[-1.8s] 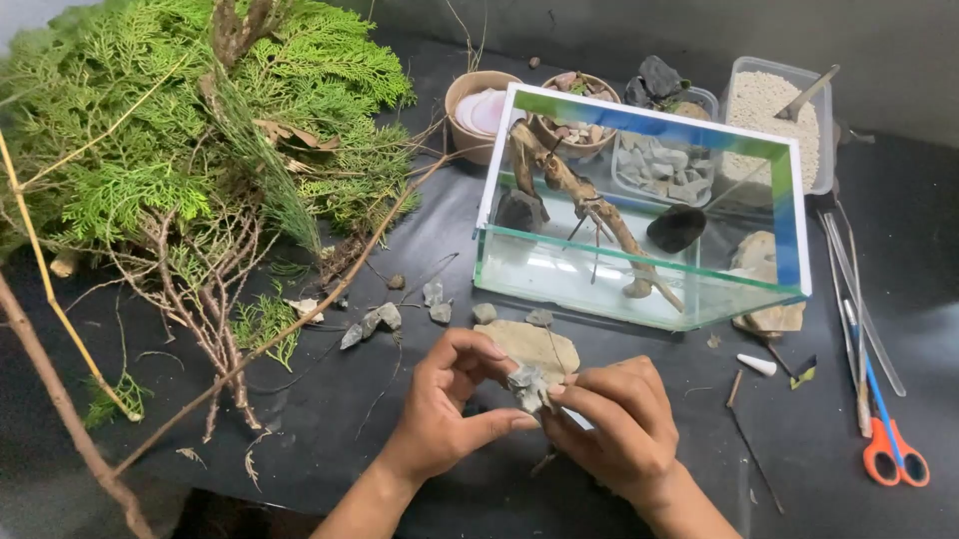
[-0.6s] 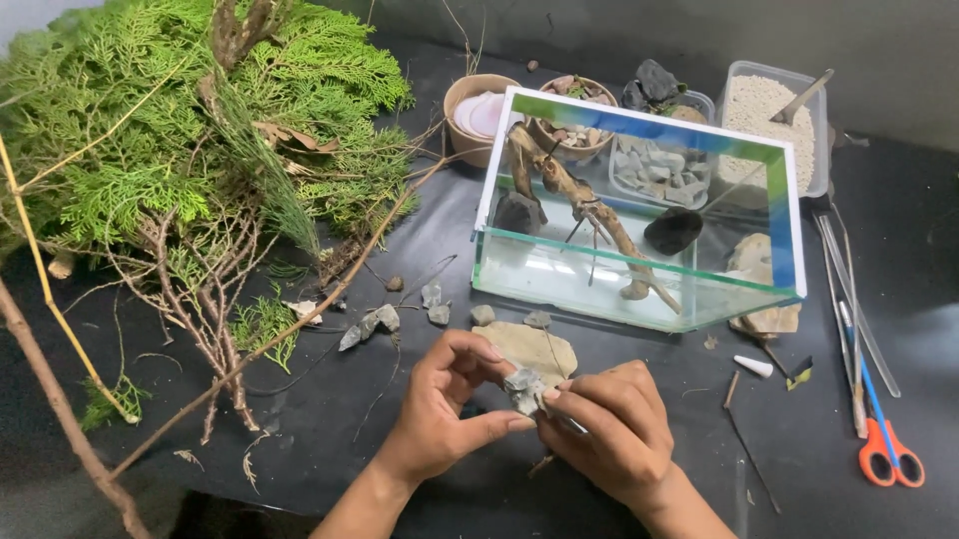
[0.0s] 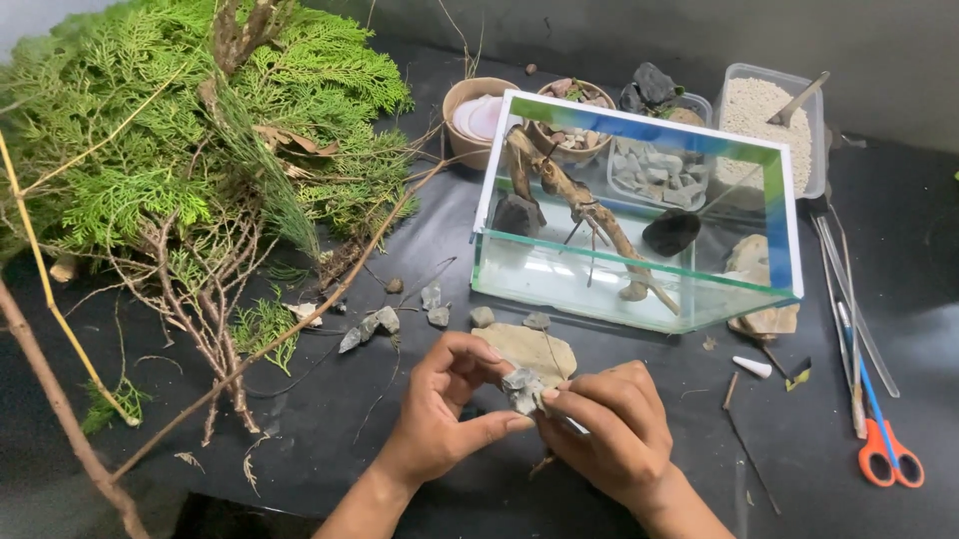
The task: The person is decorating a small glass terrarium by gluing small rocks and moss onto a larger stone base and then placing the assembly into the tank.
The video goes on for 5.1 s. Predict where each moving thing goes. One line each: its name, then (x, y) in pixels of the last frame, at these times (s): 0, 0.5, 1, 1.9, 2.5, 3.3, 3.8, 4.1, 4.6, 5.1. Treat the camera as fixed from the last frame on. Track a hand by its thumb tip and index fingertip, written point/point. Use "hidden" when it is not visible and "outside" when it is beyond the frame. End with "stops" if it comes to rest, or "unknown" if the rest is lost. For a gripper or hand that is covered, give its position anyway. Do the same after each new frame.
cluster of glued grey rocks: (523, 391) (531, 402) (533, 407) (530, 404) (529, 402) (532, 392) stops
left hand: (522, 418)/(495, 365) (526, 426)/(499, 374) (528, 429)/(501, 378) (527, 435)/(499, 378) (525, 434)/(497, 375) (521, 428)/(488, 368) (521, 428)/(491, 373) (521, 429)/(491, 376) (516, 413)/(487, 356) (523, 416)/(536, 364)
right hand: (536, 408)/(552, 395) (546, 421)/(559, 407) (550, 421)/(557, 414) (541, 423)/(557, 410) (537, 420)/(556, 409) (544, 412)/(559, 391) (545, 411)/(560, 393) (545, 412)/(560, 391) (546, 404)/(552, 387) (549, 408)/(551, 409)

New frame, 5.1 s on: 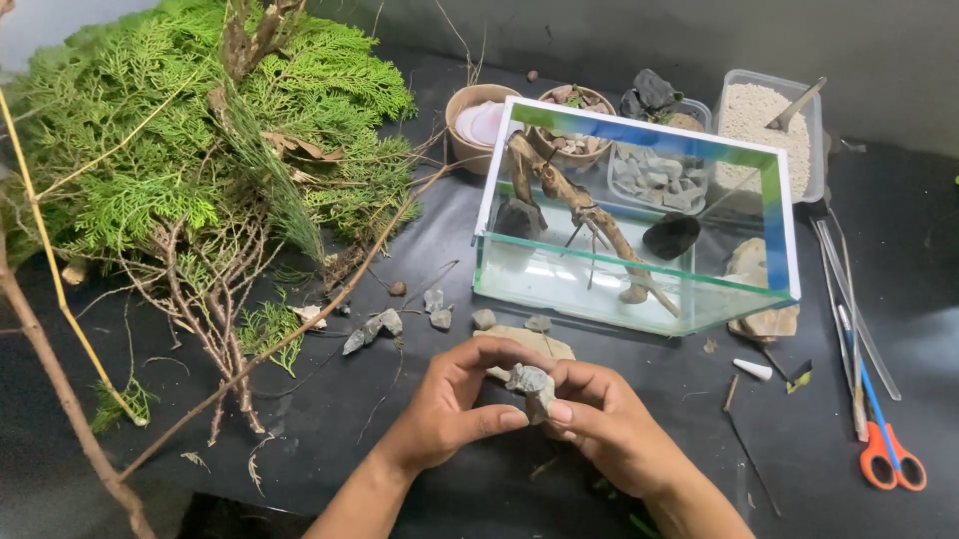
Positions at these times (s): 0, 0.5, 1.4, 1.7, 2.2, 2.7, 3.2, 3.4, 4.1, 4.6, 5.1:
cluster of glued grey rocks: (530, 389) (486, 366) (466, 346) (470, 345) (472, 338) (489, 345) (495, 353) stops
small dark grey rock: (538, 322) (538, 322) (538, 322) (536, 330) (533, 343) (531, 357) (520, 368) (515, 378) stops
left hand: (523, 413)/(536, 362) (487, 377)/(483, 346) (472, 356)/(474, 322) (478, 356)/(482, 322) (481, 351)/(484, 318) (498, 355)/(500, 324) (502, 360)/(502, 328) (492, 356)/(497, 322) (491, 357)/(495, 310) (493, 365)/(490, 321) (491, 367)/(488, 325)
right hand: (550, 406)/(551, 408) (579, 364)/(550, 362) (567, 362)/(536, 319) (581, 366)/(562, 338) (597, 361)/(590, 331) (536, 377)/(551, 369) (523, 394)/(528, 367) (518, 400)/(528, 356) (521, 398)/(528, 372) (511, 402)/(523, 378) (517, 396)/(523, 371)

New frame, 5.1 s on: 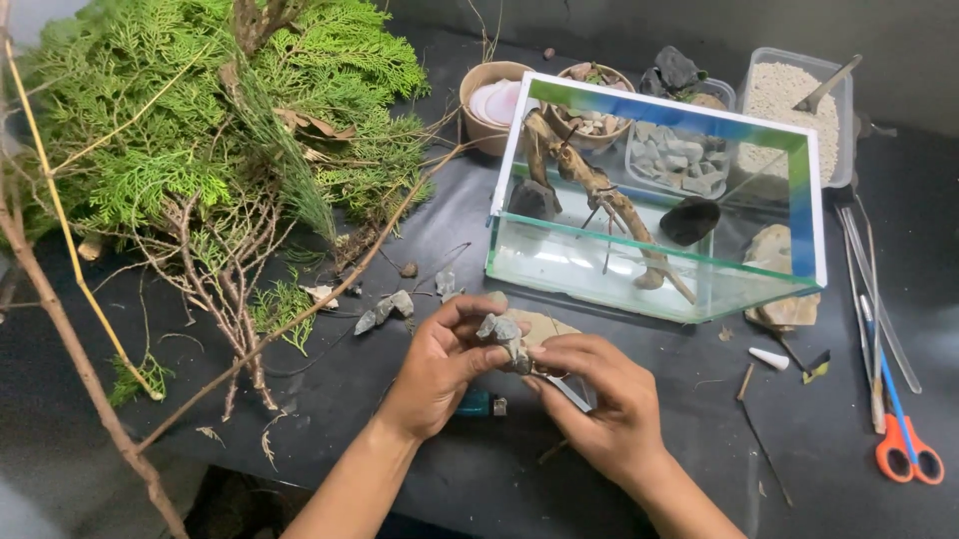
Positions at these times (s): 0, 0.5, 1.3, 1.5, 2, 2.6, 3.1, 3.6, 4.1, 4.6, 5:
cluster of glued grey rocks: (505, 338) (499, 327) (588, 364) (728, 338) (784, 131) (780, 135) stops
small dark grey rock: (524, 364) hidden hidden hidden (545, 353) stops
left hand: (503, 351)/(500, 309) (503, 346)/(503, 302) (558, 360)/(554, 304) (536, 364)/(538, 323) (487, 339)/(491, 326) (489, 341)/(492, 325) (492, 342)/(495, 326) (491, 341)/(493, 325) (370, 297)/(374, 276) (389, 321)/(400, 280) (392, 338)/(390, 287)
right hand: (530, 381)/(536, 356) (538, 368)/(540, 353) (605, 380)/(597, 326) (738, 367)/(758, 298) (786, 143)/(797, 104) (798, 143)/(807, 96) (786, 151)/(789, 115) (775, 154)/(785, 113) (779, 148)/(810, 85) (848, 286)/(861, 240) (891, 264)/(907, 248)

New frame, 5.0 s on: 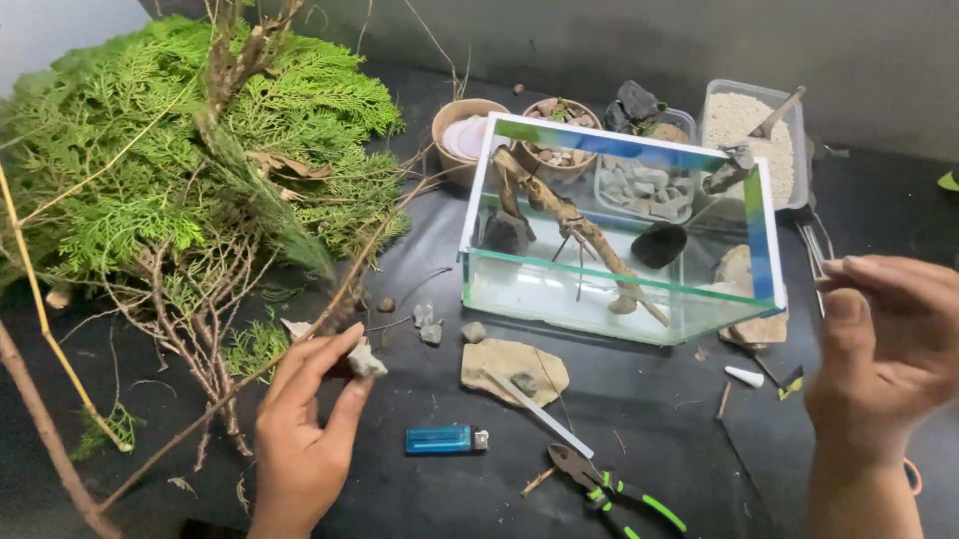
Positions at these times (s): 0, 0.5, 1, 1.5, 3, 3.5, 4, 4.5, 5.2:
elongated cluster of glued grey rocks: (361, 356) (366, 300) (687, 126) (689, 147) (681, 159) stops
left hand: (364, 378)/(361, 327) (380, 323)/(344, 262) (701, 161)/(711, 112) (691, 171)/(715, 124) (657, 168)/(700, 143) (672, 176)/(704, 134) (687, 162)/(712, 124) (670, 157)/(703, 143) (669, 163)/(692, 141)
right hand: (840, 287)/(854, 270) (839, 265)/(838, 250) (771, 154)/(760, 125) (753, 160)/(740, 138) (744, 171)/(744, 136) (747, 170)/(744, 138) (748, 170)/(746, 137) (748, 173)/(744, 139) (740, 170)/(745, 143)

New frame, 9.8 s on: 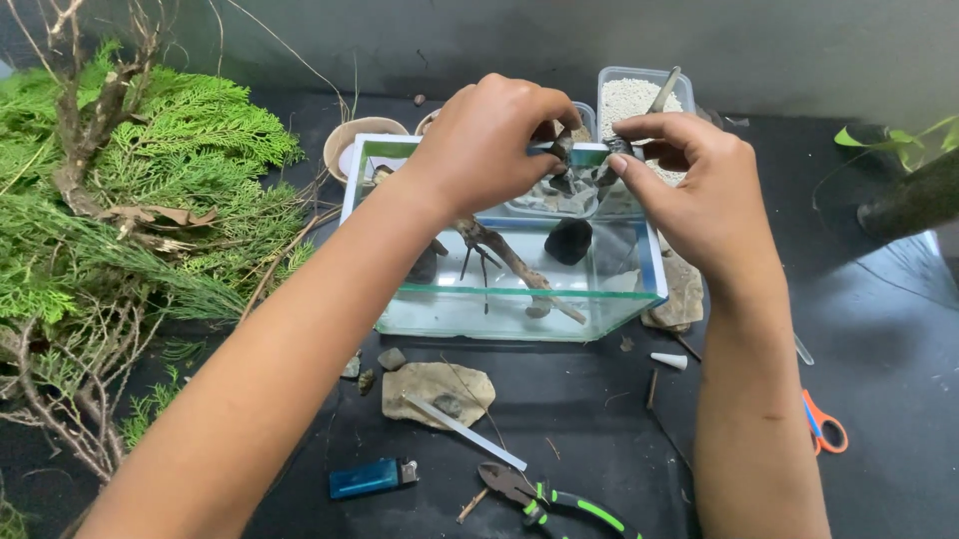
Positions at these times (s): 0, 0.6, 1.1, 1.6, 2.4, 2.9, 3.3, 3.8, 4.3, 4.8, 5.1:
left hand: (546, 156)/(573, 132) (555, 162)/(572, 133) (554, 162)/(569, 134) (553, 163)/(575, 124) (574, 154)/(576, 100) (568, 149)/(568, 95) (565, 144)/(567, 92) (564, 144)/(568, 93) (551, 153)/(564, 133) stops

